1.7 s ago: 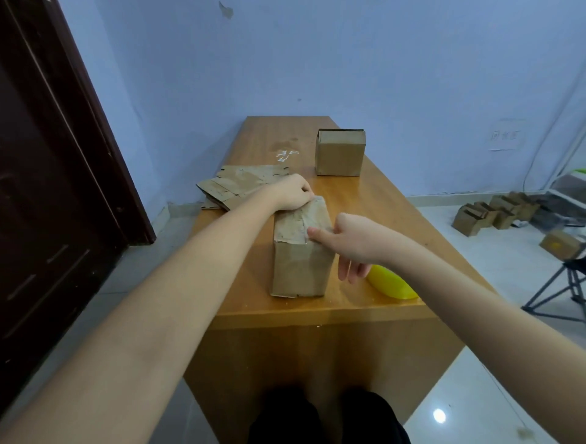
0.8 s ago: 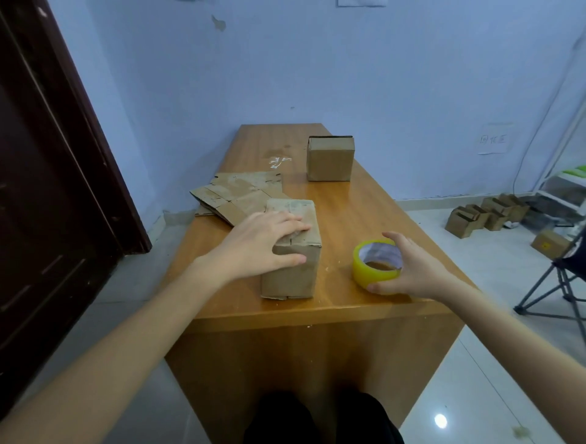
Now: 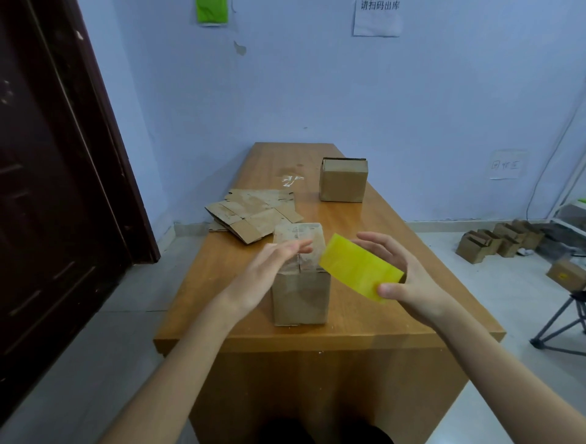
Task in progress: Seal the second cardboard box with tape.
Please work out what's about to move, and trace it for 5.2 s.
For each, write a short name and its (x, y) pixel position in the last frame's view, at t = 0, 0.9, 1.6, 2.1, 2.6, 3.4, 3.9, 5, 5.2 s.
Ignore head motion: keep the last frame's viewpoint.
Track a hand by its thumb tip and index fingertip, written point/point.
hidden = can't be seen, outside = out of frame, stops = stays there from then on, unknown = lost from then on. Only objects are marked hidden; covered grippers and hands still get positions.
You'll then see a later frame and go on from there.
small brown cardboard box: (301, 276) (309, 279) (314, 281) (312, 267) stops
yellow tape roll: (361, 267) (353, 261) (353, 253) (350, 252) (362, 246) (386, 246) (381, 251) (391, 291) (391, 259)
left hand: (297, 241)/(321, 238) (307, 255)/(312, 262) (311, 249)/(296, 249) (309, 252)/(306, 243) (309, 240)/(309, 247) (334, 221)/(305, 234) (326, 221)/(294, 237) (348, 229)/(310, 235) (338, 233)/(310, 239)
right hand: (370, 289)/(353, 239) (372, 272)/(349, 224) (358, 262)/(350, 225) (352, 260)/(351, 226) (363, 256)/(367, 228) (370, 222)/(407, 258) (353, 220)/(399, 253) (385, 422)/(386, 411) (411, 258)/(430, 263)

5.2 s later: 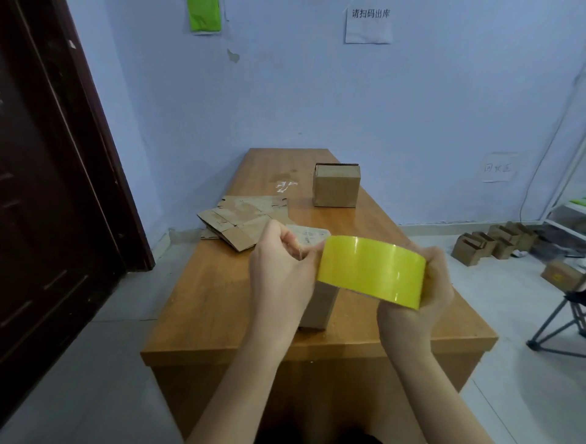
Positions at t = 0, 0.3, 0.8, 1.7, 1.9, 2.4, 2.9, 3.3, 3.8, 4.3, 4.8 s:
yellow tape roll: (372, 271) (365, 252) (391, 279) (373, 291) (367, 290) (363, 295) (365, 294) (364, 294) (364, 292) stops
left hand: (326, 241)/(298, 248) (295, 221)/(272, 231) (270, 243)/(247, 256) (263, 259)/(243, 276) (262, 264)/(258, 290) (264, 268)/(262, 294) (267, 284)/(260, 288) (287, 311)/(268, 277) (285, 263)/(260, 227) (300, 296)/(310, 258) (311, 298)/(307, 270)
right hand: (398, 267)/(416, 271) (383, 254)/(389, 252) (382, 254)/(400, 263) (351, 261)/(387, 266) (342, 259)/(368, 270) (314, 260)/(347, 279) (312, 259)/(336, 277) (311, 259)/(330, 272) (309, 258)/(340, 272) (324, 259)/(352, 265) (350, 260)/(364, 278)

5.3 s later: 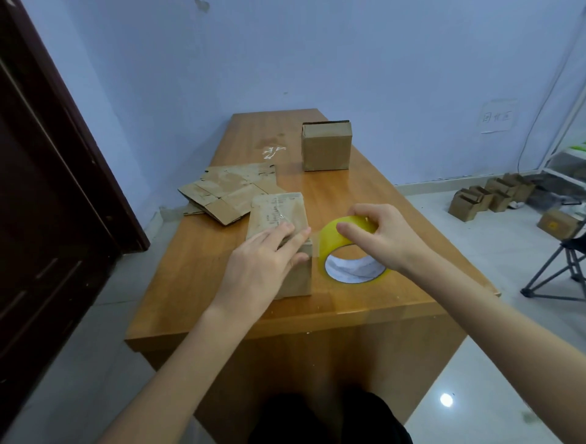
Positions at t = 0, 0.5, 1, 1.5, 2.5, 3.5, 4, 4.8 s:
yellow tape roll: (353, 251) (383, 274) (368, 277) (382, 269) stops
black utility knife: (411, 270) (411, 270) (411, 270) (411, 270) (411, 270) (403, 249) (389, 215) (326, 248)
left hand: (301, 252)/(301, 231) (297, 267)/(300, 230) (296, 265)/(293, 224) (293, 262)/(291, 226) (301, 246)/(307, 231) (305, 247)/(309, 240) (303, 252)/(304, 228) (288, 244)/(304, 223)
right hand: (339, 224)/(359, 235) (334, 233)/(359, 249) (332, 229)/(342, 218) (314, 278)/(318, 246) (308, 277)/(316, 243) (397, 252)/(413, 252) (393, 222)/(388, 221) (337, 250)/(322, 249)

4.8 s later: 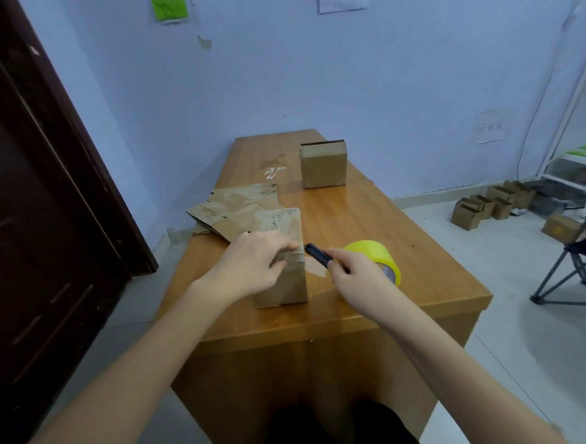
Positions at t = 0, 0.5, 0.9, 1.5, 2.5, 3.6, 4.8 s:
small brown cardboard box: (281, 255) (281, 256) (281, 258) (282, 257) (281, 258) (277, 259) (268, 264)
yellow tape roll: (374, 259) (374, 259) (374, 259) (374, 259) (374, 259) (380, 272) (362, 287)
black utility knife: (321, 256) (324, 261) (317, 305) (406, 228) (421, 276) stops
left hand: (288, 255)/(302, 235) (289, 256)/(302, 236) (287, 257)/(303, 236) (288, 256)/(302, 236) (286, 256)/(302, 239) (290, 255)/(300, 241) (229, 281)/(267, 248)
right hand: (333, 259)/(320, 259) (335, 258)/(317, 252) (324, 301)/(302, 296) (402, 238)/(403, 228) (341, 218)/(344, 216) (346, 243)/(349, 243) (307, 258)/(271, 238)

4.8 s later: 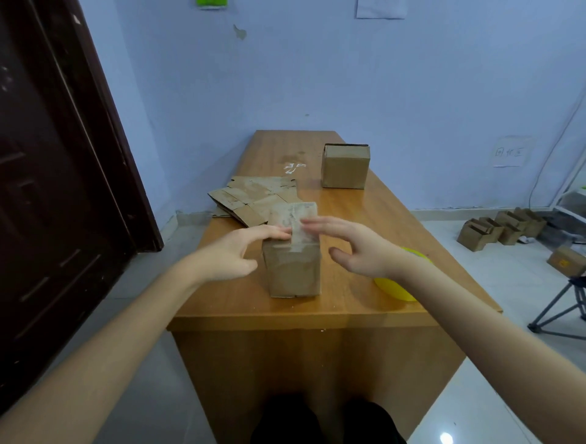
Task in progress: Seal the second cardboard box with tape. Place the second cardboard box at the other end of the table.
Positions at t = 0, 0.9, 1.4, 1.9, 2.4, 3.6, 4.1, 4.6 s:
small brown cardboard box: (293, 251) (301, 251) (300, 251) (300, 250) (302, 253) (284, 257) (291, 229) (355, 184)
left hand: (254, 262)/(294, 235) (286, 252)/(295, 236) (288, 237)/(294, 236) (303, 255)/(295, 240) (288, 253)/(297, 240) (272, 202)/(255, 210) (275, 178)/(254, 181) (334, 193)/(308, 169)
right hand: (331, 249)/(299, 226) (317, 260)/(307, 241) (316, 236)/(308, 236) (304, 256)/(311, 241) (322, 248)/(312, 248) (323, 230)/(330, 246) (326, 214)/(332, 216) (377, 202)/(384, 189)

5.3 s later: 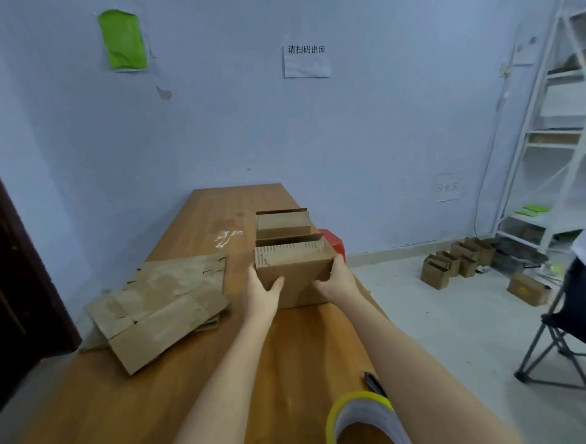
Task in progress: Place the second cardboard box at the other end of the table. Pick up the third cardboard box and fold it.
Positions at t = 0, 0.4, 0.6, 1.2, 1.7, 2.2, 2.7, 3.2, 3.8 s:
small brown cardboard box: (295, 271) (289, 254) (288, 249) (288, 240) stops
flattened cardboard box: (157, 316) (157, 316) (157, 316) (157, 316) (157, 316) (156, 313) (159, 304) (140, 260) (143, 315)
left hand: (282, 275)/(256, 259) (271, 259)/(254, 247) (271, 253)/(254, 241) (256, 255)/(242, 254) (135, 266)/(137, 266) (126, 288)/(109, 283) (140, 286)/(118, 284) (121, 252)/(91, 257) (127, 314)/(94, 299)
right hand: (312, 278)/(327, 256) (309, 262)/(318, 243) (308, 257)/(316, 238) (305, 244)/(331, 236) (216, 227)/(242, 223) (190, 306)/(200, 298) (201, 290)/(222, 274) (167, 233)/(215, 221) (173, 288)/(251, 257)

